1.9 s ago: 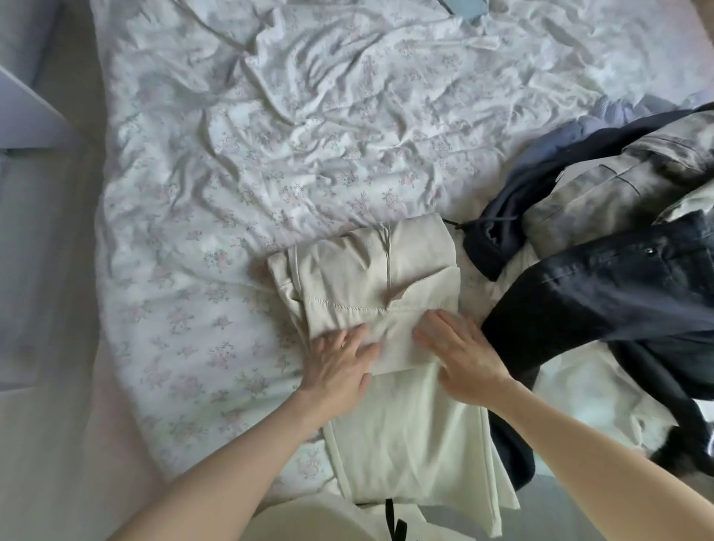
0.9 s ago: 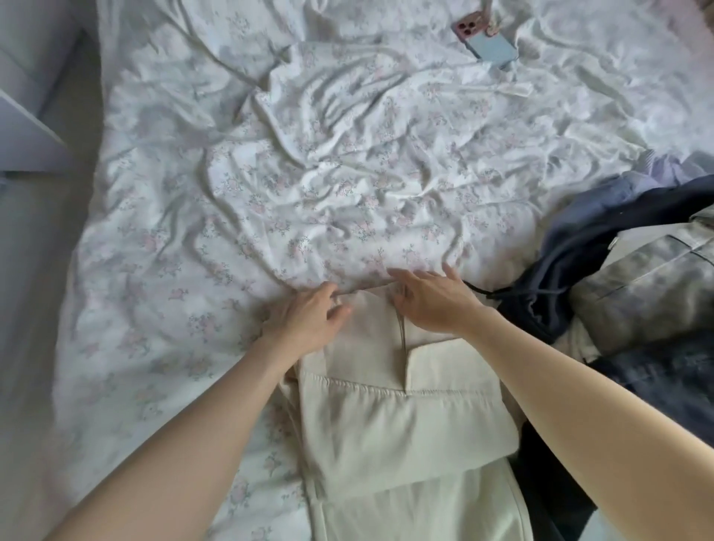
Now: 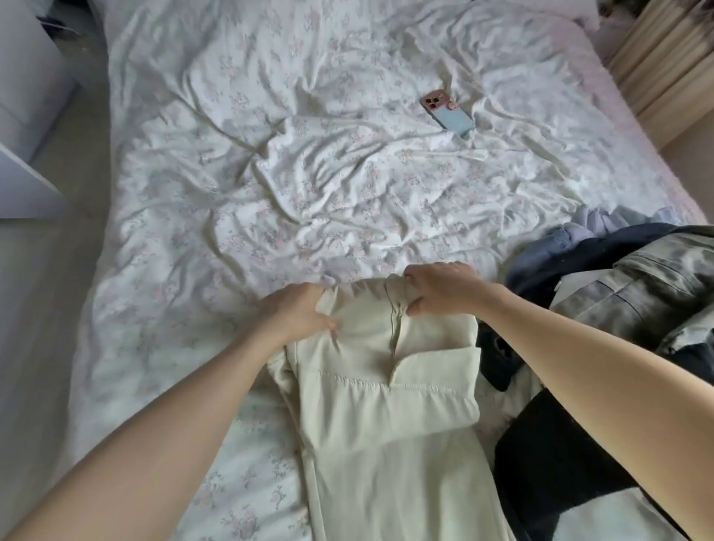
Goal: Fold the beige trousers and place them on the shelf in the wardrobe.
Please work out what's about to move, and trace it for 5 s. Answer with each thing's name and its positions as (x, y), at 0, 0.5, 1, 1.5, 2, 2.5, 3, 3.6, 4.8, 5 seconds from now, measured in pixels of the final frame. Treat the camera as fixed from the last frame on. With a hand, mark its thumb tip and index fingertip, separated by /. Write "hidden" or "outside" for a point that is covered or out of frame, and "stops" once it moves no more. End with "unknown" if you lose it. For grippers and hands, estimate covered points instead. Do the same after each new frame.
beige trousers: (388, 402) (394, 384) (388, 423) (387, 429) (391, 435) (385, 429) (385, 425) (383, 430) (330, 375) (9, 403)
left hand: (336, 320)/(327, 295) (316, 339)/(324, 322) outside/(371, 525) (390, 427)/(383, 392) (384, 393)/(363, 403) (341, 339)/(332, 335) (330, 331)/(318, 335) (397, 390)/(403, 348) (255, 278)/(224, 234) outside
right hand: (403, 307)/(408, 285) (436, 309)/(429, 274) (477, 509)/(463, 473) (397, 415)/(395, 380) (430, 371)/(429, 377) (406, 334)/(398, 312) (421, 318)/(420, 310) (439, 440)/(452, 410) (447, 347)/(508, 301) (232, 265)/(316, 144)

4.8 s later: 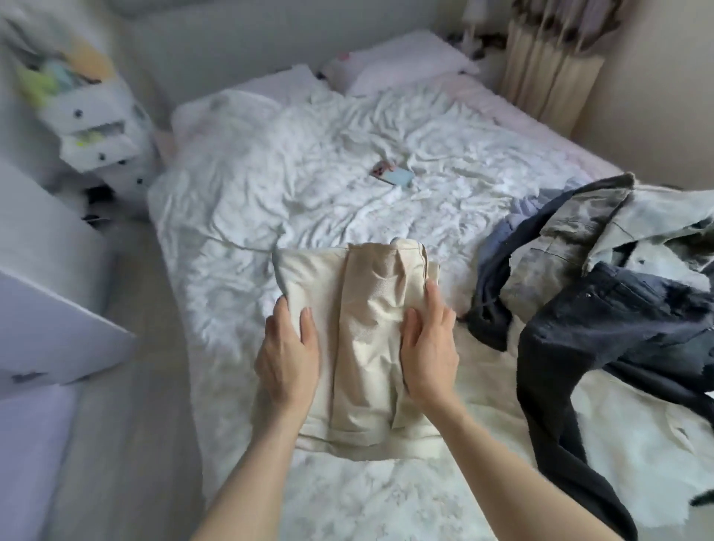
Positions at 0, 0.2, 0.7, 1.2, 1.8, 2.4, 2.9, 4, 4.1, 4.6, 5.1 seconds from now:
beige trousers: (357, 346) (256, 354) hidden hidden outside hidden hidden hidden hidden hidden hidden
left hand: (303, 311)/(281, 297) (149, 334)/(113, 319) unknown
right hand: (409, 309)/(429, 274) (300, 291)/(312, 244) unknown

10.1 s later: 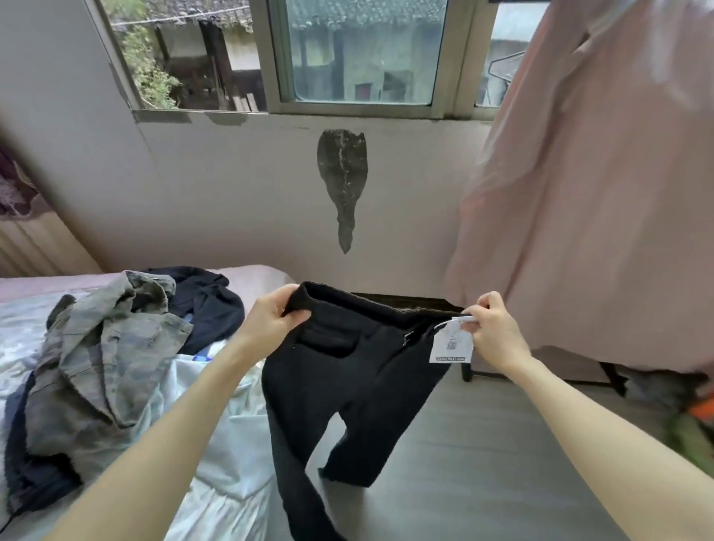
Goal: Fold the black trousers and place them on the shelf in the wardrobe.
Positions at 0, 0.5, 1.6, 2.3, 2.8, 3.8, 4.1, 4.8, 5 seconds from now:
black trousers: (346, 379) (370, 407) (413, 366) (409, 328) (399, 324) outside outside (65, 532) (60, 534)
left hand: (306, 310)/(318, 296) (363, 321)/(368, 308) (428, 275)/(410, 270) (374, 207)/(379, 191) (383, 204)/(391, 188) outside outside outside outside
right hand: (468, 320)/(466, 320) (434, 307)/(419, 308) (500, 285)/(509, 280) (448, 207)/(459, 187) (453, 225)/(459, 209) outside outside outside outside

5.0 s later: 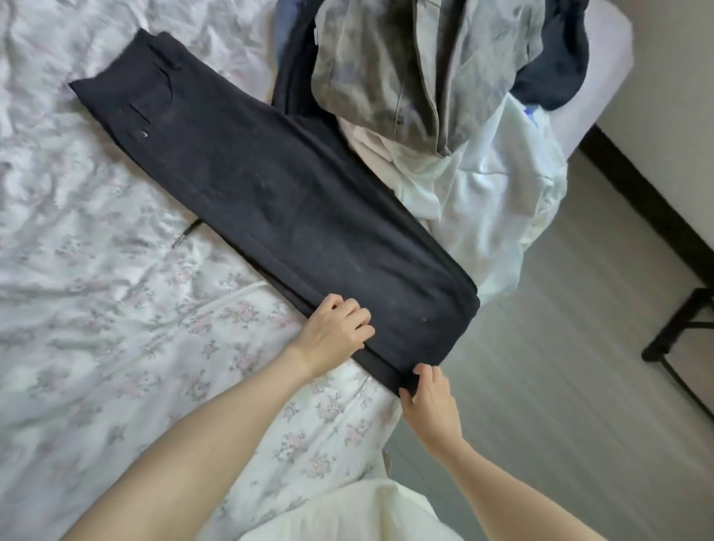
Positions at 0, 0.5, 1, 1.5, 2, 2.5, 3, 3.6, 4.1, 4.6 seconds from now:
black trousers: (284, 206) (298, 220) (290, 216) (294, 206) (281, 210) (269, 216) (265, 195) (265, 199) (315, 257) (319, 255)
left hand: (350, 350)/(354, 344) (335, 348)/(350, 363) (297, 324)/(318, 332) (322, 305)/(330, 291) (280, 229)/(272, 193) (215, 172)/(192, 138) (123, 79)/(53, 69) (200, 170)/(221, 135) (295, 286)/(313, 273) (267, 207)/(244, 177)
right hand: (403, 383)/(413, 370) (414, 409)/(415, 406) (427, 409)/(413, 400) (390, 375)/(389, 352) (360, 308)/(364, 275) (253, 206)/(236, 173) (222, 185)/(204, 146) (233, 34)/(245, 57) (348, 207)/(343, 179) (312, 214)/(298, 174)

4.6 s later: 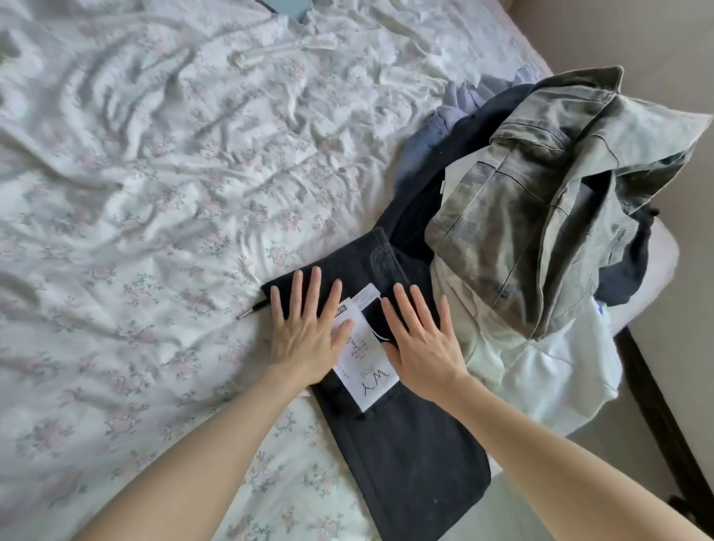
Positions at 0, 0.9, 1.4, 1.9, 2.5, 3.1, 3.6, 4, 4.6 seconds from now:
black trousers: (379, 385) (371, 329) (391, 366) (398, 423) (397, 427) (395, 413) (438, 501) (416, 466) (408, 443)
left hand: (347, 317)/(333, 277) (307, 246)/(295, 224) (287, 238)/(307, 204) (358, 488)/(377, 426) (339, 353)/(314, 304) (324, 328)/(303, 302) (370, 454)/(374, 427) outside/(420, 503) (423, 529)/(416, 521)
right hand: (385, 339)/(385, 295) (370, 205)/(363, 185) (411, 219)/(397, 193) (468, 431)/(447, 405) (407, 331)/(384, 300) (381, 284)/(368, 260) (469, 379)/(458, 353) (493, 476)/(479, 467) (474, 474)/(472, 459)

